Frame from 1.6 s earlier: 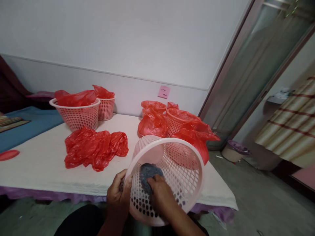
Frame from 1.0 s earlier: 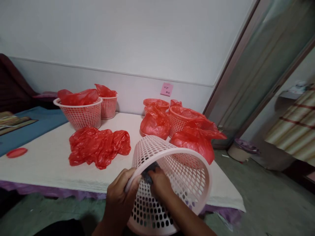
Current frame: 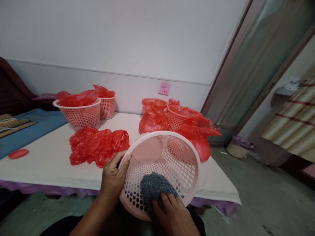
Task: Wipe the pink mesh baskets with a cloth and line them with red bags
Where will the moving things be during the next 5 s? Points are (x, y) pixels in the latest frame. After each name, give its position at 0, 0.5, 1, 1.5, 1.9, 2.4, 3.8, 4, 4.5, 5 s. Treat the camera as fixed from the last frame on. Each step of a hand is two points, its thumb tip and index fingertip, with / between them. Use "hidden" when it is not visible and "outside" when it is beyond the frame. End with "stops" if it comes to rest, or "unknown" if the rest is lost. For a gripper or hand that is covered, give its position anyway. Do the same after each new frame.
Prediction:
pink mesh basket: (159, 173) (159, 162) (153, 176) (159, 178) (157, 180) (155, 182) (152, 175) (156, 174) (150, 176) (151, 180)
gray speckled cloth: (156, 190) (143, 181) (140, 179) (145, 170) (149, 169) (150, 188) (151, 190) (145, 191) (129, 190) (155, 164)
left hand: (130, 156)/(131, 154) (127, 167)/(126, 164) (122, 173)/(124, 165) (131, 176)/(133, 169) (131, 176)/(134, 169) (126, 165)/(126, 159) (123, 157)/(123, 154) (124, 166)/(122, 163) (116, 178)/(115, 170) (117, 177)/(118, 169)
right hand: (159, 210)/(154, 202) (146, 210)/(140, 193) (145, 191)/(144, 190) (144, 175)/(140, 168) (155, 174)/(154, 174) (157, 206)/(155, 206) (153, 206)/(149, 202) (147, 208)/(143, 201) (139, 208)/(133, 199) (163, 174)/(158, 167)

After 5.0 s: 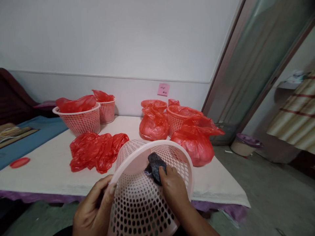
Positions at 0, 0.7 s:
pink mesh basket: (150, 187) (160, 179)
gray speckled cloth: (156, 168) (142, 182)
left hand: (114, 186)/(116, 177) (118, 175)/(119, 169)
right hand: (165, 178)/(159, 171) (143, 203)/(139, 183)

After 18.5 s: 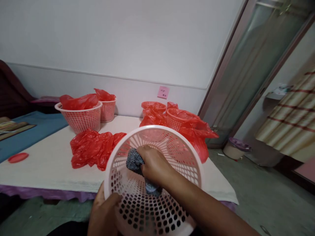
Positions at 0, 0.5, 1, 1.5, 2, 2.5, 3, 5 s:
pink mesh basket: (154, 181) (148, 162) (147, 156) (152, 149) (146, 151) (154, 163) (151, 168) hidden
gray speckled cloth: (140, 168) (119, 198) (140, 180) (153, 148) (194, 130) (162, 161) (171, 156) (166, 168)
right hand: (146, 164)/(138, 159) (128, 212)/(123, 210) (154, 185)/(147, 174) (159, 157)/(158, 143) (202, 134)/(202, 129) (160, 185)/(163, 157) (173, 164)/(171, 150) (162, 182)/(167, 162)

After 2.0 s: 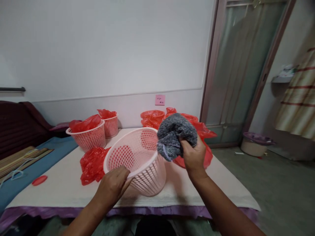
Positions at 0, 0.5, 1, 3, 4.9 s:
pink mesh basket: (138, 161) (140, 171) (139, 177) hidden (129, 184)
gray speckled cloth: (175, 136) (144, 168) (166, 163) (154, 175) (157, 178)
left hand: (131, 176)/(128, 181) (136, 180)/(136, 175) (127, 170)/(126, 176) unknown
right hand: (181, 138)/(182, 133) (145, 191)/(144, 164) (168, 170)/(165, 157) (151, 189)/(154, 169) (153, 197)/(158, 174)

